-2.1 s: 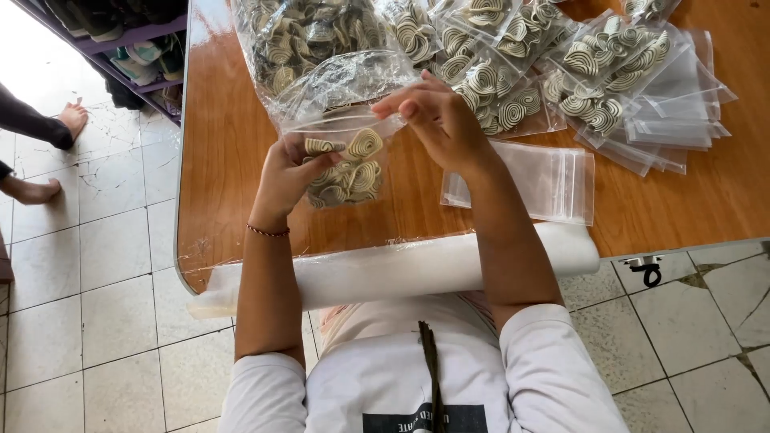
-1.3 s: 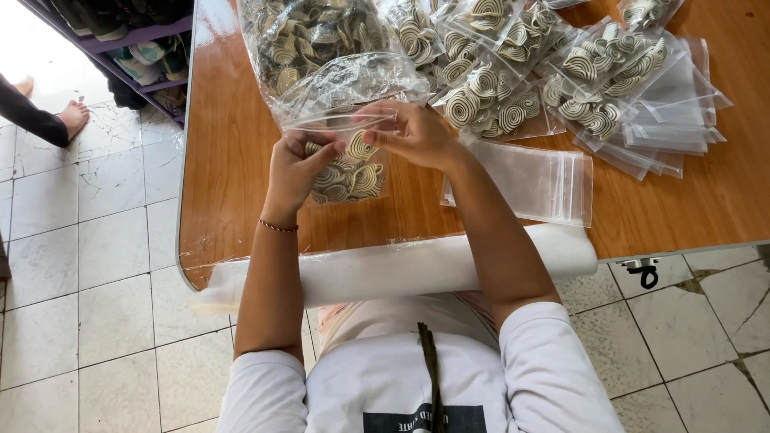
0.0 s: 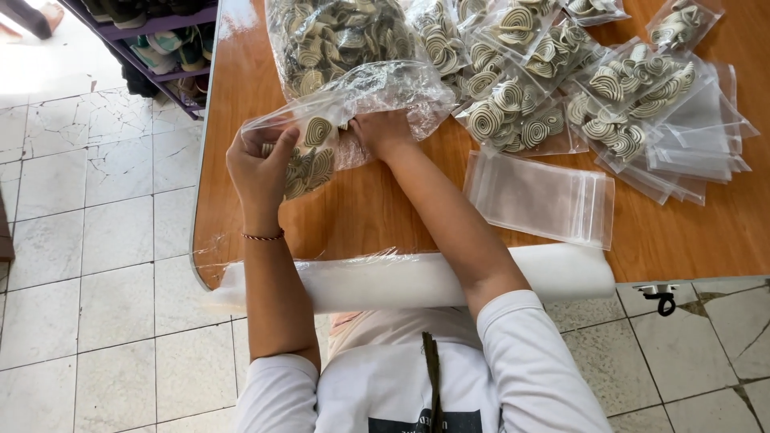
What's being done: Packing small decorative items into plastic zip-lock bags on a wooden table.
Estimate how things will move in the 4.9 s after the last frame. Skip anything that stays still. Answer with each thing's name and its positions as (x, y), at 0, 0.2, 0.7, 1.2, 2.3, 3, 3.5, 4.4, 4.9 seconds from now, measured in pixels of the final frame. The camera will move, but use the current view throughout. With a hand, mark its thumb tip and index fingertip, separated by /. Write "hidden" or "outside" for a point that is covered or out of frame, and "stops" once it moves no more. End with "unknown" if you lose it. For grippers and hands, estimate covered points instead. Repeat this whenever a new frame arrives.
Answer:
small zip-lock bag of spiral pieces: (296, 147) (295, 146) (299, 144) (304, 146) (316, 150) (357, 163) (332, 158) (330, 158) (340, 160)
cream and brown spiral piece: hidden hidden hidden hidden hidden hidden hidden (387, 115) (402, 105)
left hand: (297, 127)/(282, 126) (298, 126)/(283, 121) (299, 126)/(286, 121) (305, 128)/(291, 122) (318, 129)/(304, 120) (358, 149)/(356, 144) (335, 139)/(330, 131) (315, 124)/(316, 123) (322, 132)/(324, 129)
right hand: (352, 126)/(363, 131) (364, 125)/(371, 128) (347, 123)/(350, 122) (373, 128)/(372, 124) (373, 140)/(376, 138) (392, 118)/(392, 114) (401, 90)/(398, 94) (397, 128)/(392, 130) (411, 103)/(401, 99)

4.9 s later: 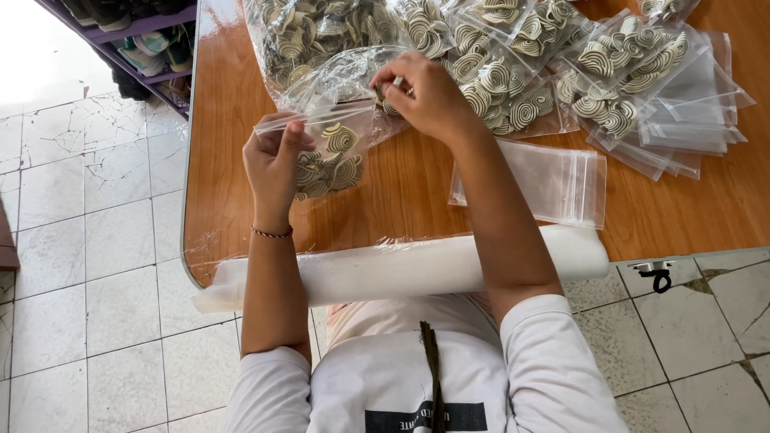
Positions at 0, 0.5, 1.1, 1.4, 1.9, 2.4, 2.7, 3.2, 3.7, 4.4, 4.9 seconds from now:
small zip-lock bag of spiral pieces: (319, 150) (344, 161) (343, 160) (345, 159) (345, 161) (347, 161) (341, 153) (269, 135) stops
cream and brown spiral piece: (380, 91) (346, 112) (350, 111) (354, 111) (340, 124) hidden hidden hidden hidden hidden hidden
left hand: (298, 123)/(301, 119) (326, 132)/(329, 133) (326, 132)/(330, 132) (329, 136)/(330, 133) (311, 133)/(330, 130) (308, 134)/(336, 129) (354, 157)/(359, 140) (261, 115)/(249, 111) (249, 111)/(242, 110) (252, 113)/(244, 113) (256, 111)/(248, 109)
right hand: (389, 89)/(379, 86) (352, 110)/(353, 104) (358, 107)/(359, 102) (359, 107)/(359, 101) (345, 133)/(347, 118) (340, 129)/(336, 127) (337, 123)/(344, 121) (380, 139)/(379, 141) (332, 137)/(332, 117) (350, 130)/(349, 116) (332, 121)/(343, 127)

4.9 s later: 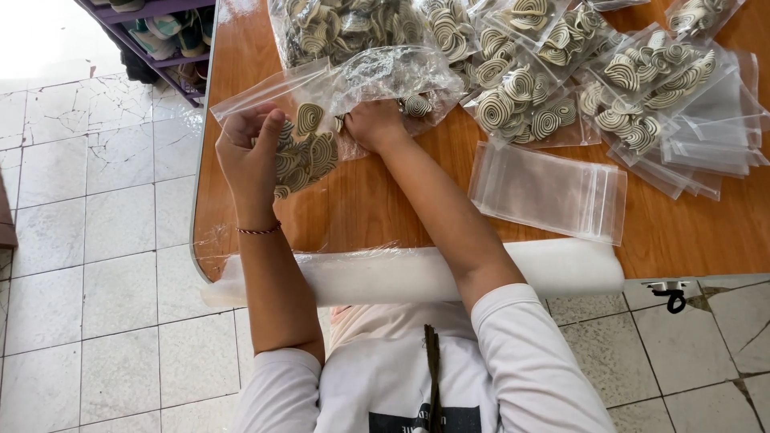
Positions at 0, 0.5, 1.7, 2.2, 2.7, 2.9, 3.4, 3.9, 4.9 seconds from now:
small zip-lock bag of spiral pieces: (289, 130) (294, 131) (298, 132) (301, 134) (391, 164) (393, 167) (394, 165) (388, 166) (360, 152)
cream and brown spiral piece: hidden hidden hidden (387, 131) (446, 111) (428, 127) (416, 134) hidden hidden
left hand: (283, 107)/(273, 104) (291, 107)/(280, 105) (295, 110)/(284, 106) (297, 110)/(287, 108) (392, 155)/(388, 162) (394, 157)/(393, 160) (389, 156)/(391, 150) (382, 147)/(367, 175) (353, 125)/(348, 126)
right hand: (350, 119)/(360, 125) (380, 117)/(377, 111) (374, 124)/(378, 121) (394, 134)/(395, 131) (459, 109)/(452, 101) (439, 128)/(431, 115) (411, 129)/(413, 119) (444, 108)/(446, 109) (379, 143)/(372, 115)

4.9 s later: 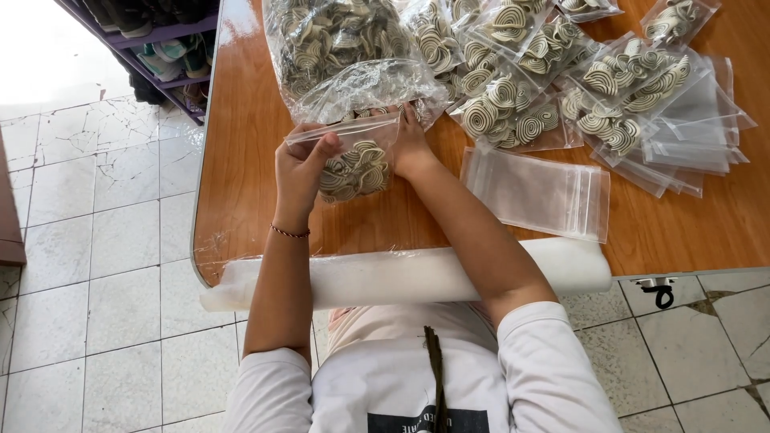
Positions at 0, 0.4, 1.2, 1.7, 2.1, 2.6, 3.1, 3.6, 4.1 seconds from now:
small zip-lock bag of spiral pieces: (349, 158) (351, 156) (344, 158) (288, 143) (278, 144) (289, 146) (371, 167) stops
cream and brown spiral piece: hidden hidden hidden hidden (370, 136) (381, 142) (408, 105) (382, 127) (376, 133)
left hand: (341, 132)/(338, 134) (340, 133)/(337, 134) (328, 130)/(326, 133) (251, 115)/(253, 121) (241, 116)/(243, 122) (259, 118)/(257, 122) (356, 151)/(354, 142) (373, 160)/(356, 135) (373, 161)/(356, 137)
right hand: (372, 152)/(365, 126) (377, 136)/(377, 122) (368, 141)/(377, 124) (374, 139)/(365, 112) (367, 145)/(367, 128) (382, 143)/(373, 138) (417, 109)/(414, 81) (392, 128)/(371, 107) (385, 139)/(368, 107)

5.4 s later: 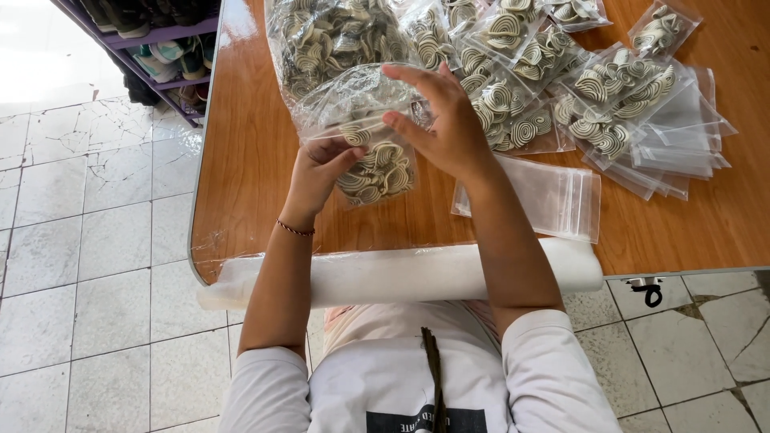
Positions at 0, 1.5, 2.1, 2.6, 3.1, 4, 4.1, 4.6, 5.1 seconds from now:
small zip-lock bag of spiral pieces: (369, 159) (358, 152) (365, 155) (375, 148) (311, 155) (277, 147) (278, 146) (282, 144) (284, 141)
left hand: (362, 151)/(364, 154) (355, 137)/(354, 135) (361, 148)/(359, 125) (374, 166)/(364, 136) (313, 153)/(311, 135) (262, 117)/(257, 129) stops
right hand: (386, 115)/(388, 72) (362, 141)/(360, 129) (367, 147)/(365, 139) (376, 139)/(382, 123) (383, 114)/(385, 112) (372, 141)/(378, 125) (369, 142)/(373, 126) (363, 137)/(362, 129) (376, 124)/(380, 118)

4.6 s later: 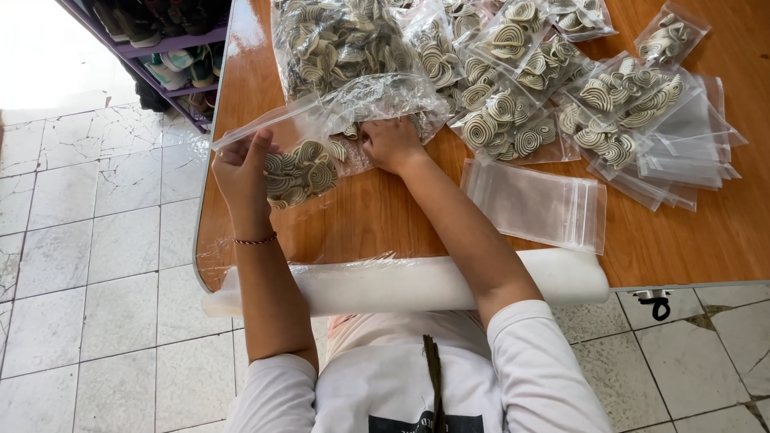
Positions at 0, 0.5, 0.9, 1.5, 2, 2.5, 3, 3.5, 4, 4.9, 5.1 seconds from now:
small zip-lock bag of spiral pieces: (286, 154) (288, 151) (296, 154) (358, 169) (363, 173) stops
curled cream and brown spiral piece: hidden hidden (378, 130) (409, 108) (383, 135) (393, 127) (400, 130) (362, 152) (365, 149) (360, 158) hidden
left hand: (271, 124)/(265, 140) (270, 124)/(265, 139) (279, 124)/(273, 136) (351, 155)/(349, 146) (362, 157)/(357, 143) (370, 164)/(364, 155) (373, 170)/(373, 163) (372, 167)/(371, 150) (366, 163)/(367, 154) (376, 165)/(371, 146) (372, 162)/(367, 143)
right hand: (368, 145)/(367, 137) (381, 132)/(385, 126) (391, 132)/(381, 121) (420, 123)/(411, 99) (393, 140)/(383, 118) (405, 131)/(383, 106) (413, 133)/(390, 111) (383, 155)/(365, 130) (368, 162)/(367, 144) (369, 157)/(365, 151) (368, 157)/(368, 153)

